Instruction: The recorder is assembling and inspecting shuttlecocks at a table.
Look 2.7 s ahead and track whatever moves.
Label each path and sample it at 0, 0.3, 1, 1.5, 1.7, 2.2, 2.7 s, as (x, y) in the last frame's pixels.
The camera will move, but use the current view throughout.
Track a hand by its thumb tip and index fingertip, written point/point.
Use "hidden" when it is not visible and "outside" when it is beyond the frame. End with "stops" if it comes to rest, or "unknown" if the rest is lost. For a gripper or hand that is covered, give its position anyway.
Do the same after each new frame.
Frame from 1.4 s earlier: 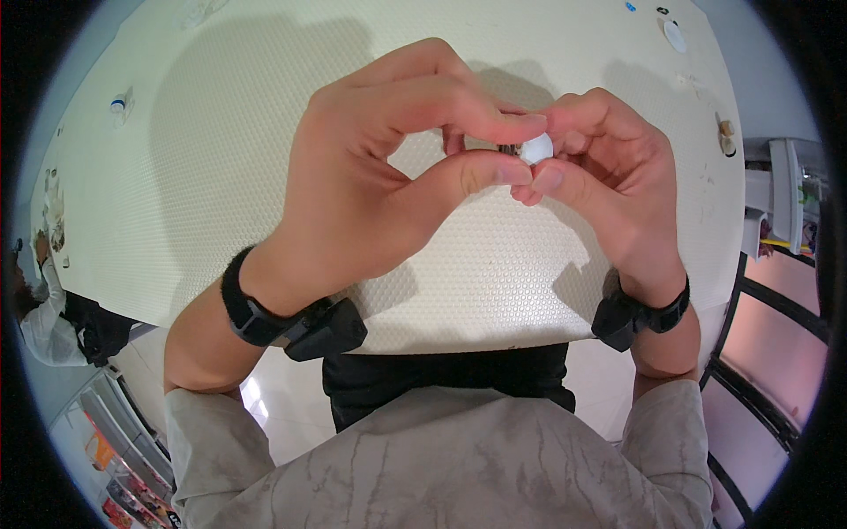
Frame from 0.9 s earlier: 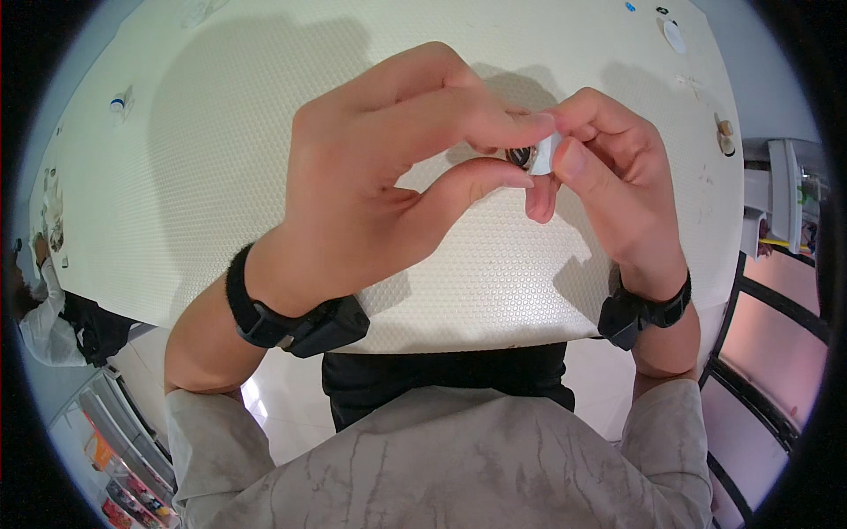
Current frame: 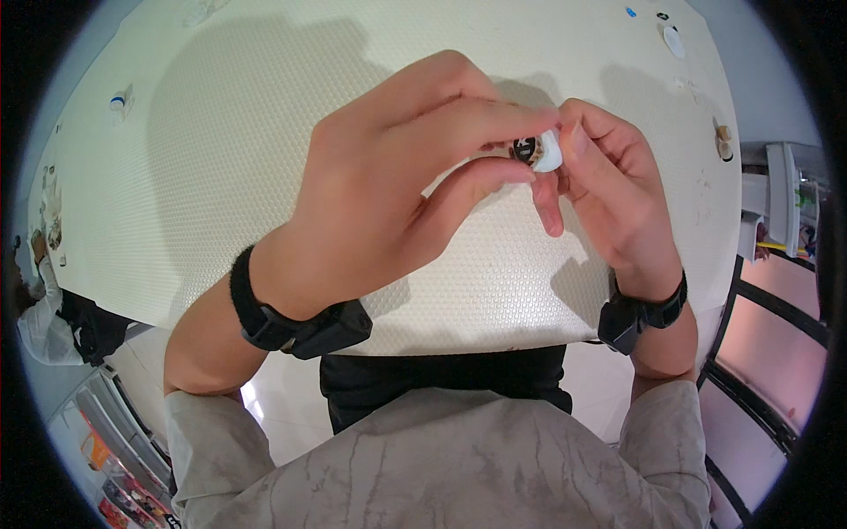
small white shuttlecock base with black label: (537, 151) (534, 149) (532, 156) (529, 156) (535, 172) (518, 145) (514, 161)
left hand: (501, 167)/(543, 117) (507, 173)/(538, 112) (510, 171)/(552, 111) (500, 178)/(534, 126) (510, 184)/(547, 137) (490, 175)/(518, 120) (483, 178)/(512, 131)
right hand: (568, 122)/(536, 148) (565, 122)/(536, 151) (565, 139)/(538, 140) (554, 134)/(534, 157) (563, 125)/(533, 160) (551, 126)/(524, 125) (539, 142)/(519, 154)

